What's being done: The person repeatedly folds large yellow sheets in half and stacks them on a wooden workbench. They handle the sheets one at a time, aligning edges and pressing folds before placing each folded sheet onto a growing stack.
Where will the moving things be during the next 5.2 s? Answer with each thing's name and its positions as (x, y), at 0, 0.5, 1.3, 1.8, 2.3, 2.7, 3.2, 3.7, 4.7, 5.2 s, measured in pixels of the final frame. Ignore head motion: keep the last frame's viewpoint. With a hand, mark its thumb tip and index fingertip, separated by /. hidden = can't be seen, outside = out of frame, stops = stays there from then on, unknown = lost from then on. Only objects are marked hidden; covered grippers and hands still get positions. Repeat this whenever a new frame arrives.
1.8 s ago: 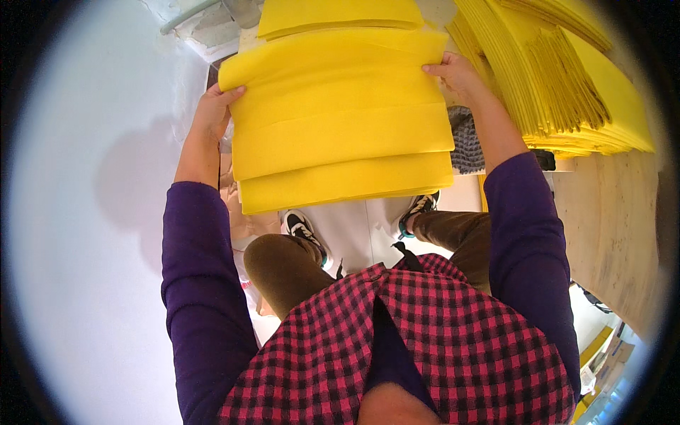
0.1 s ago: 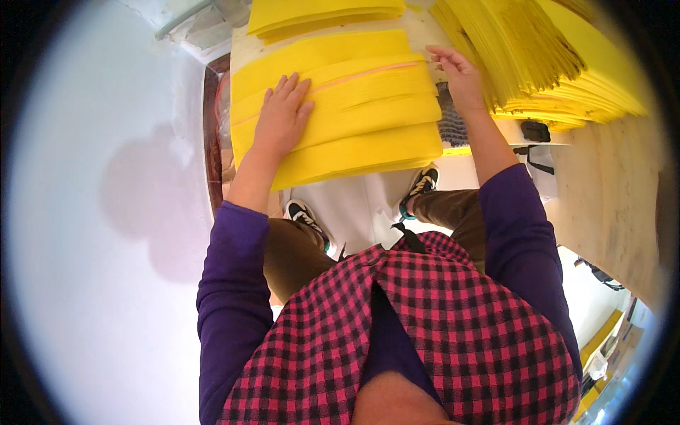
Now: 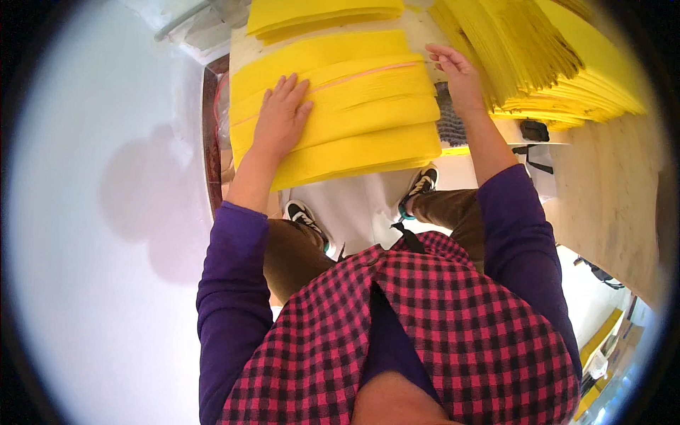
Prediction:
folded yellow sheet: (338, 96) (339, 97) (335, 98) (332, 102) (334, 104) (333, 105) (317, 105) (325, 109) stops
left hand: (310, 103)/(305, 82) (308, 103)/(304, 82) (309, 108)/(307, 91) (328, 86)/(321, 65) (332, 100)/(326, 75) (324, 103)/(315, 78) (264, 111)/(236, 103) (340, 84)/(316, 64) (239, 113)/(231, 103) (241, 122)/(239, 113)
right hand: (441, 56)/(430, 47) (425, 57)/(414, 52) (371, 71)/(376, 49) (372, 86)/(377, 59) (353, 89)/(362, 59) (336, 101)/(352, 67) unknown

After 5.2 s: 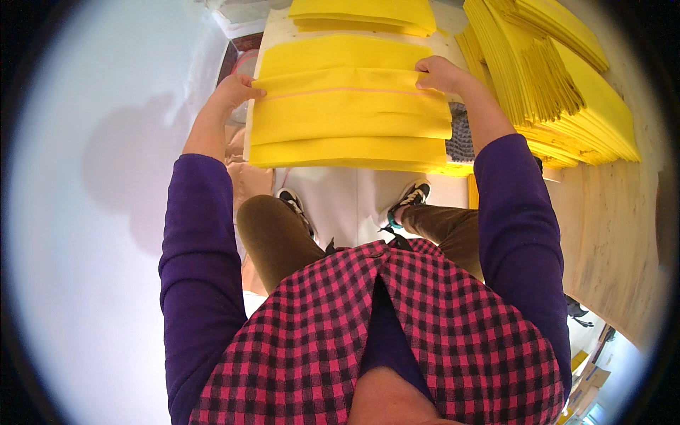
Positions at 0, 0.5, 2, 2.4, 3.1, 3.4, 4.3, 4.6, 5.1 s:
folded yellow sheet: (348, 102) (349, 99) outside (605, 60) (594, 99) (599, 103) (598, 96) stops
left hand: (262, 96)/(261, 88) (263, 90)/(266, 84) (183, 22)/(190, 10) (519, 12)/(537, 3) (527, 69)/(549, 66) (532, 70)/(551, 65) (539, 60)/(552, 53) (542, 58)/(556, 51) (543, 68)/(564, 72)
right hand: (420, 86)/(419, 75) (421, 84)/(424, 76) (612, 70)/(614, 67) unknown

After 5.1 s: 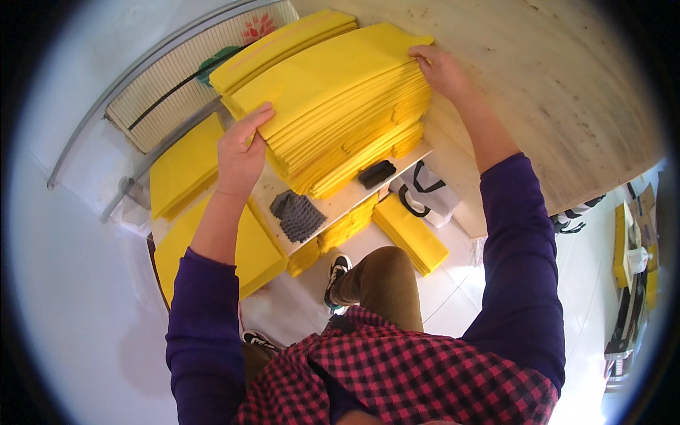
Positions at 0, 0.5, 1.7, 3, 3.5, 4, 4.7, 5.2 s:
left hand: (259, 131)/(270, 112) (254, 134)/(267, 112) (222, 125)/(227, 101) (202, 345)/(197, 329) (204, 353)/(198, 337) (204, 355)/(205, 342) (195, 358)/(193, 345) (179, 337)/(181, 322)
right hand: (418, 57)/(412, 51) (427, 56)/(419, 47) (400, 177)/(400, 165) (357, 277)/(357, 272) (400, 271)/(402, 265) (400, 341)/(404, 341) (381, 320)/(382, 318) (394, 254)/(387, 255)

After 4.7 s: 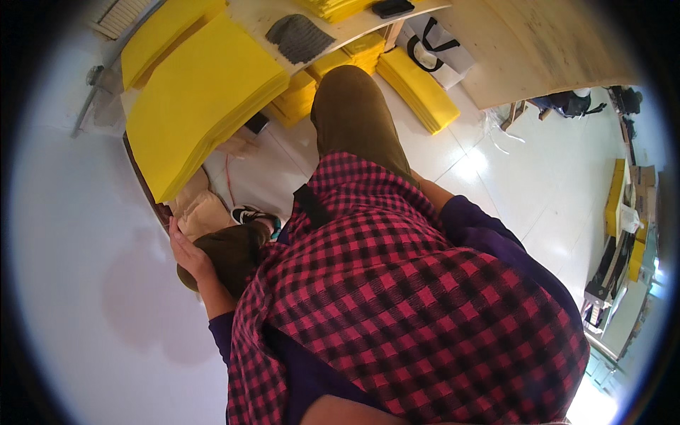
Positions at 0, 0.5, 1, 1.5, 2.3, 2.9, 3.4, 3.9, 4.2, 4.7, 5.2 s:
left hand: (176, 233)/(174, 218) (151, 201)/(155, 185) (149, 150)/(155, 149) (151, 109)/(150, 108) (136, 127)/(137, 124) (144, 139)/(144, 134) (145, 150)/(145, 145) (148, 156)/(148, 152) (143, 138)/(144, 133) (143, 142)/(144, 139) (147, 162)/(143, 153)
right hand: (389, 173)/(389, 173) (415, 81)/(406, 83) (253, 63)/(252, 63) (225, 47)/(227, 41) (234, 58)/(234, 50) (237, 57)/(236, 52) (243, 54)/(242, 50) (245, 46)/(244, 42) (234, 36)/(237, 31) (235, 46)/(238, 40) (241, 53)/(242, 42)

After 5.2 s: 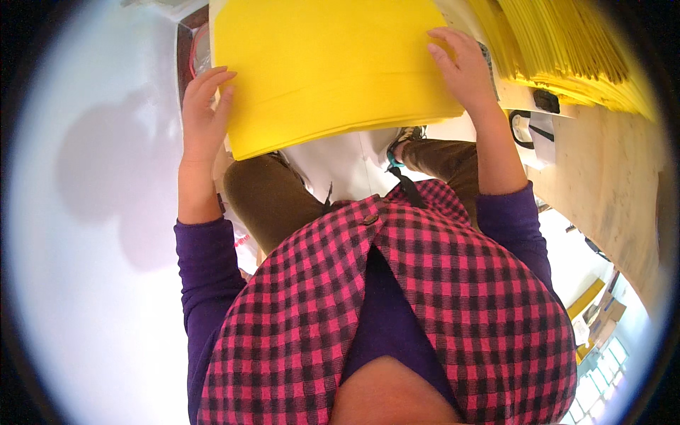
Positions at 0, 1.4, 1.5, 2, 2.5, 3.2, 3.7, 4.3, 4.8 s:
flat yellow sheet: (335, 62) (335, 62) (335, 62) (335, 62) (335, 62) (335, 62) (335, 62) (335, 62) (342, 45)
left hand: (232, 90)/(232, 75) (230, 106)/(226, 83) (232, 104)/(228, 79) (224, 97)/(219, 78) (258, 81)/(255, 56) (398, 71)/(404, 51) (394, 78)/(400, 53) stops
right hand: (432, 51)/(435, 36) (469, 76)/(455, 64) (465, 79)/(451, 67) (465, 83)/(454, 71) (450, 90)/(458, 75) (453, 103)/(452, 89) (460, 86)/(463, 77) (468, 79)/(468, 77) (439, 85)/(442, 69)

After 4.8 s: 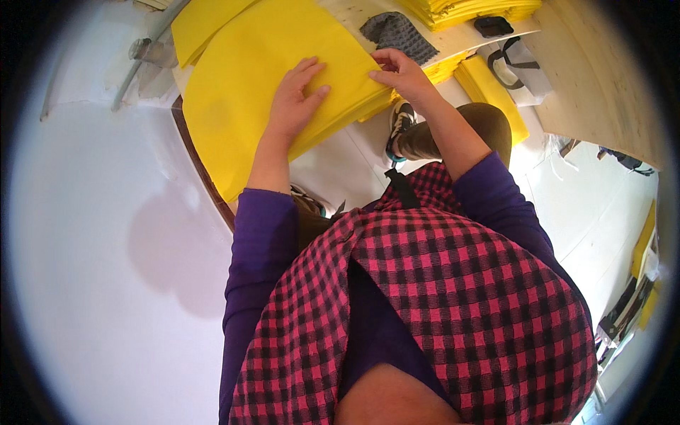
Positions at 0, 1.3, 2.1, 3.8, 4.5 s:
left hand: (327, 89)/(322, 67) (333, 95)/(324, 67) (322, 85)/(321, 66) (315, 80)/(317, 66) (317, 81)/(320, 66)
right hand: (369, 73)/(370, 57) (367, 66)/(368, 43) (351, 40)/(350, 31) (373, 65)/(370, 63) (368, 56)/(368, 56)

